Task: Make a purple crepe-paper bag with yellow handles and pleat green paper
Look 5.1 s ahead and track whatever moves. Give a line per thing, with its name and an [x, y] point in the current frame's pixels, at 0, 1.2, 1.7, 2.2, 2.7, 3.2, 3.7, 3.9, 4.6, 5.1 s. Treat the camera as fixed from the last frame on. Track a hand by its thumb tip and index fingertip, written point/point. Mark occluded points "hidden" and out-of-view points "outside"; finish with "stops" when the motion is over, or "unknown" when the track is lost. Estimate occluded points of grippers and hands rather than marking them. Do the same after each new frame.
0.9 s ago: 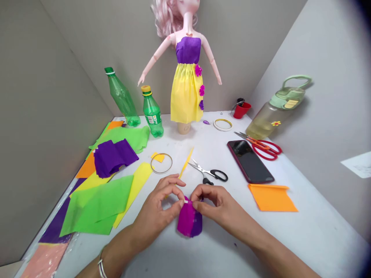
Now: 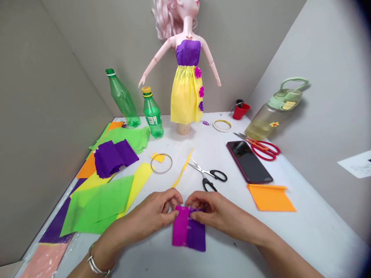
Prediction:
purple and magenta crepe-paper bag: [189, 229] [186, 225] [191, 222] [183, 217] stops
yellow paper strip: [183, 169] [183, 169] [183, 169] [183, 169] [183, 169] [177, 176] [169, 174] [154, 164] [190, 174] [198, 172]
left hand: [179, 213]/[182, 209] [166, 191]/[167, 193] [180, 203]/[183, 196] [174, 200]/[181, 198] [169, 194]/[171, 191] [160, 193]/[164, 193] [162, 183]/[163, 180] [150, 170]/[151, 166] [186, 199]/[181, 193] [180, 193]/[180, 188]
right hand: [193, 215]/[188, 214] [196, 208]/[193, 207] [198, 203]/[198, 205] [201, 203]/[198, 205] [201, 196]/[199, 202] [201, 183]/[199, 187] [184, 166]/[180, 171] [181, 159]/[178, 161] [202, 162]/[203, 165] [207, 160]/[208, 163]

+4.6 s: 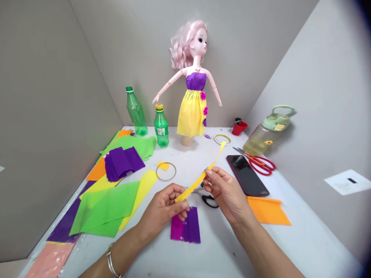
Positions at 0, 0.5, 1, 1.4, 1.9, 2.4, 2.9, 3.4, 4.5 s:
yellow paper strip: [201, 179] [206, 178] [209, 177] [197, 183] [179, 192] [175, 195] [173, 200] [170, 201] [193, 196]
left hand: [193, 203]/[187, 198] [186, 198]/[186, 195] [188, 207]/[193, 207] [181, 202]/[183, 202] [176, 191]/[177, 191] [173, 187]/[173, 186] [171, 182]/[167, 183] [169, 181]/[165, 175] [185, 208]/[196, 211]
right hand: [207, 171]/[207, 174] [211, 170]/[212, 173] [213, 168]/[214, 172] [194, 182]/[195, 189] [185, 201]/[189, 209] [182, 204]/[188, 214] [178, 218]/[181, 220] [175, 205]/[174, 209] [187, 191]/[186, 195]

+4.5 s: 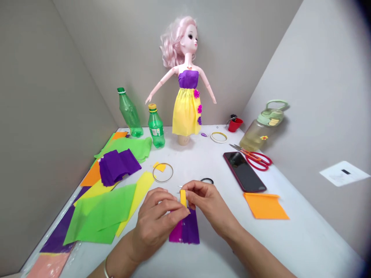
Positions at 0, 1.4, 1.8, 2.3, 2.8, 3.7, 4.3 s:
yellow paper strip: [183, 198] [177, 198] [168, 186] [149, 172] [145, 170] [147, 176] [152, 177]
black-handled scissors: [203, 182] [203, 182] [197, 191] [195, 194] [194, 181] [180, 213] [177, 211]
left hand: [180, 210]/[191, 213] [180, 196]/[176, 195] [167, 182]/[167, 182] [147, 172]/[147, 172] [143, 170]/[143, 169] [145, 172]/[146, 173] [153, 176]/[152, 176]
right hand: [183, 192]/[182, 196] [180, 197]/[182, 203] [206, 189]/[198, 187] [214, 197]/[200, 195] [201, 191]/[191, 179] [186, 237]/[170, 212] [192, 230]/[170, 214]

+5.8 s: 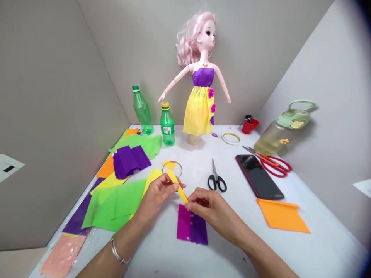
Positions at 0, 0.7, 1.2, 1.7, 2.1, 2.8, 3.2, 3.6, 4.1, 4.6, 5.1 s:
yellow paper strip: [179, 188] [194, 177] [195, 172] [194, 177] [201, 183] [200, 185] stops
yellow paper strip: hidden [164, 203] [153, 197] stops
left hand: [180, 184]/[179, 182] [168, 173]/[165, 176] [188, 193]/[189, 192] [189, 195]/[187, 199] [185, 193]/[187, 194] [187, 197]/[190, 198] [186, 197]/[190, 198] [187, 197]/[190, 198] [187, 199]/[191, 201] stops
right hand: [187, 205]/[189, 212] [197, 189]/[198, 195] [194, 188]/[192, 193] [191, 191]/[193, 196] [198, 199]/[203, 204] [198, 202]/[203, 207] [199, 203]/[202, 207] stops

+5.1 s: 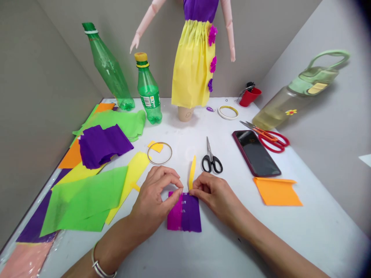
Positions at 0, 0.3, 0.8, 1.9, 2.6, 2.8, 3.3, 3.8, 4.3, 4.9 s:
yellow paper strip: [192, 174] [192, 173] [190, 175] [191, 172] [191, 173] [189, 161] stops
yellow paper strip: [137, 188] [137, 188] [137, 188] [151, 199] [149, 194] [160, 194] [167, 206] [195, 171] [192, 167] [193, 170]
left hand: [177, 187]/[181, 189] [177, 186]/[181, 190] [174, 185]/[178, 188] [146, 196]/[151, 200] [136, 191]/[139, 195] [145, 196]/[150, 199] [166, 207]/[165, 209] [190, 202]/[183, 199] [184, 191]/[180, 193] [182, 190]/[179, 192]
right hand: [192, 190]/[196, 195] [193, 191]/[197, 195] [195, 190]/[200, 194] [196, 183]/[203, 193] [196, 186]/[199, 195] [191, 190]/[192, 197] [180, 215]/[186, 228] [192, 190]/[197, 193] [184, 183]/[189, 189] [185, 188]/[182, 188]

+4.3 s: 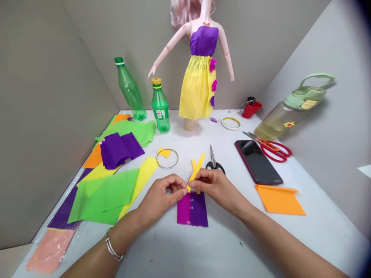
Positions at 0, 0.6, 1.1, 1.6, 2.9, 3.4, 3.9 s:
yellow paper strip: [197, 171] [197, 174] [192, 170] [207, 180] [187, 173] stops
left hand: [189, 191]/[186, 193] [187, 190]/[184, 192] [187, 189]/[185, 192] [191, 194]/[188, 200] [180, 192]/[179, 191] [179, 190]/[178, 191] [182, 190]/[180, 191]
right hand: [190, 184]/[193, 190] [190, 187]/[187, 188] [192, 184]/[185, 184] [194, 194]/[189, 190] [187, 185]/[192, 192] stops

